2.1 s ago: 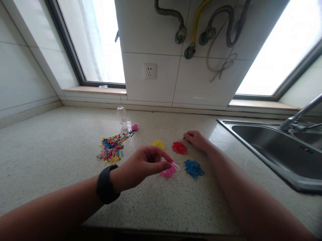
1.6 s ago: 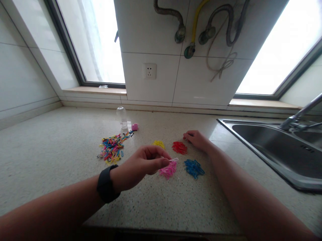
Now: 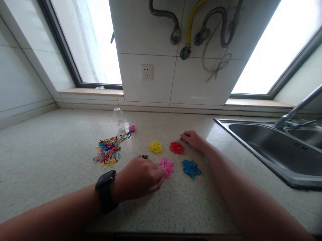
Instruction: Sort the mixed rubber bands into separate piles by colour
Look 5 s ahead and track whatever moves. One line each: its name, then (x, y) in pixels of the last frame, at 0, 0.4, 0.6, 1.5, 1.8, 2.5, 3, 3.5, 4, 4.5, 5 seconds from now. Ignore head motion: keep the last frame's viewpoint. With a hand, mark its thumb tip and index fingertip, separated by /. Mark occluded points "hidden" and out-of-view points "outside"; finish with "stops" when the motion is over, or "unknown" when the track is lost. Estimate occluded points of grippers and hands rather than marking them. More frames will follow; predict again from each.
blue rubber band: (119, 156) (119, 156) (119, 156) (119, 156) (119, 156) (119, 156) (119, 156) (120, 155) (120, 155) (164, 137) (186, 134)
left hand: (162, 179)/(159, 178) (162, 180)/(167, 176) (163, 183)/(170, 171) outside/(160, 237) (164, 237)/(159, 233) (165, 236)/(155, 232) (164, 236)/(160, 234) (164, 239)/(160, 235) (165, 237)/(159, 234) (164, 237)/(164, 235) outside/(160, 234)
right hand: (181, 136)/(181, 141) (181, 136)/(181, 141) (181, 136)/(181, 141) (181, 136)/(181, 141) (181, 136)/(181, 141) (177, 133)/(176, 135) (125, 151)/(126, 150) (119, 159)/(121, 155) (126, 153)/(125, 153) (165, 140)/(166, 141) (187, 137)/(188, 139)

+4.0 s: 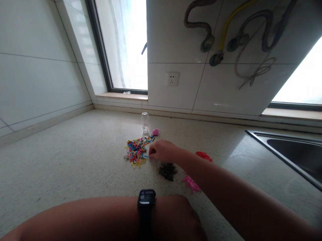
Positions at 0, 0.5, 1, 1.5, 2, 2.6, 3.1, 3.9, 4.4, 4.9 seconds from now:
blue rubber band: (146, 157) (191, 146) (218, 146) (217, 151) (215, 154) (217, 154) (219, 150) (227, 151) (226, 150) (220, 150)
right hand: (152, 157)/(150, 157) (194, 149)/(193, 151) (221, 150)/(220, 152) (219, 155)/(219, 154) (218, 157)/(218, 154) (220, 158)/(221, 154) (224, 152)/(222, 155) (229, 150)/(224, 155) (227, 149)/(225, 155) (224, 149)/(222, 154)

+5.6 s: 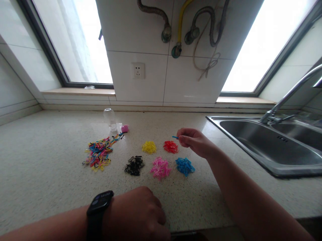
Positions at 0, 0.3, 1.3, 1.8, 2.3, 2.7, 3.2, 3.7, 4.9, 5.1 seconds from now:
blue rubber band: (175, 137) (175, 137) (176, 142) (177, 144) (178, 144) (187, 143) (186, 142) (184, 144) (189, 167) hidden
right hand: (178, 138)/(178, 140) (178, 139)/(179, 141) (177, 141)/(175, 141) (178, 141)/(176, 141) (179, 140)/(177, 141) (188, 139)/(185, 141) (187, 139)/(185, 141) (188, 140)/(186, 142) (194, 170)/(192, 168) (194, 171)/(192, 169)

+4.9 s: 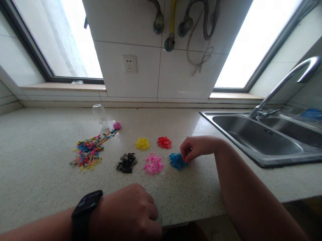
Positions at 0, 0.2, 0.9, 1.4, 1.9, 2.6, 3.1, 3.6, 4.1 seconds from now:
black rubber band: hidden hidden hidden hidden hidden hidden (110, 130) (136, 133) (139, 138)
left hand: outside/(145, 234) outside/(145, 235) outside/(145, 236) (157, 240)/(145, 233) (117, 130)/(117, 132) (105, 133)/(101, 133) (111, 130)/(110, 131) (134, 136)/(135, 141) (136, 139)/(138, 147)
right hand: (187, 164)/(185, 163) (186, 165)/(185, 164) (174, 141)/(179, 144) (174, 132)/(180, 136) stops

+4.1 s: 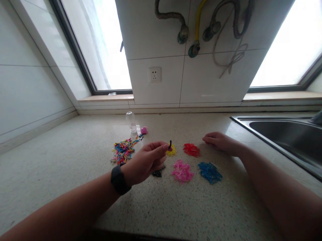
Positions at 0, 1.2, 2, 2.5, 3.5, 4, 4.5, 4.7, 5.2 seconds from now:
black rubber band: (170, 145) (175, 148) (153, 161) hidden hidden hidden hidden hidden hidden
left hand: (168, 146)/(168, 153) (171, 150)/(168, 153) (153, 163)/(151, 162) (156, 165)/(150, 163) (153, 160)/(155, 159) (150, 155)/(153, 156) (132, 125)/(133, 129) (128, 132)/(126, 135) (130, 139)/(126, 139)

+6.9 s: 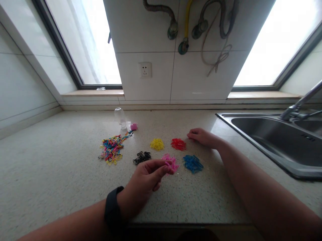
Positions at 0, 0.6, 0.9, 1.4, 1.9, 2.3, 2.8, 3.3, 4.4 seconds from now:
pink rubber band: (171, 168) (173, 176) (171, 171) (168, 168) (169, 169) (169, 171) (164, 168) (167, 166) (174, 161)
left hand: (170, 168)/(172, 166) (175, 179)/(172, 172) (173, 174)/(173, 169) (169, 169)/(171, 170) (170, 168)/(172, 172) (172, 171)/(167, 172) (167, 168)/(161, 167) (168, 164)/(163, 166) (177, 160)/(175, 161)

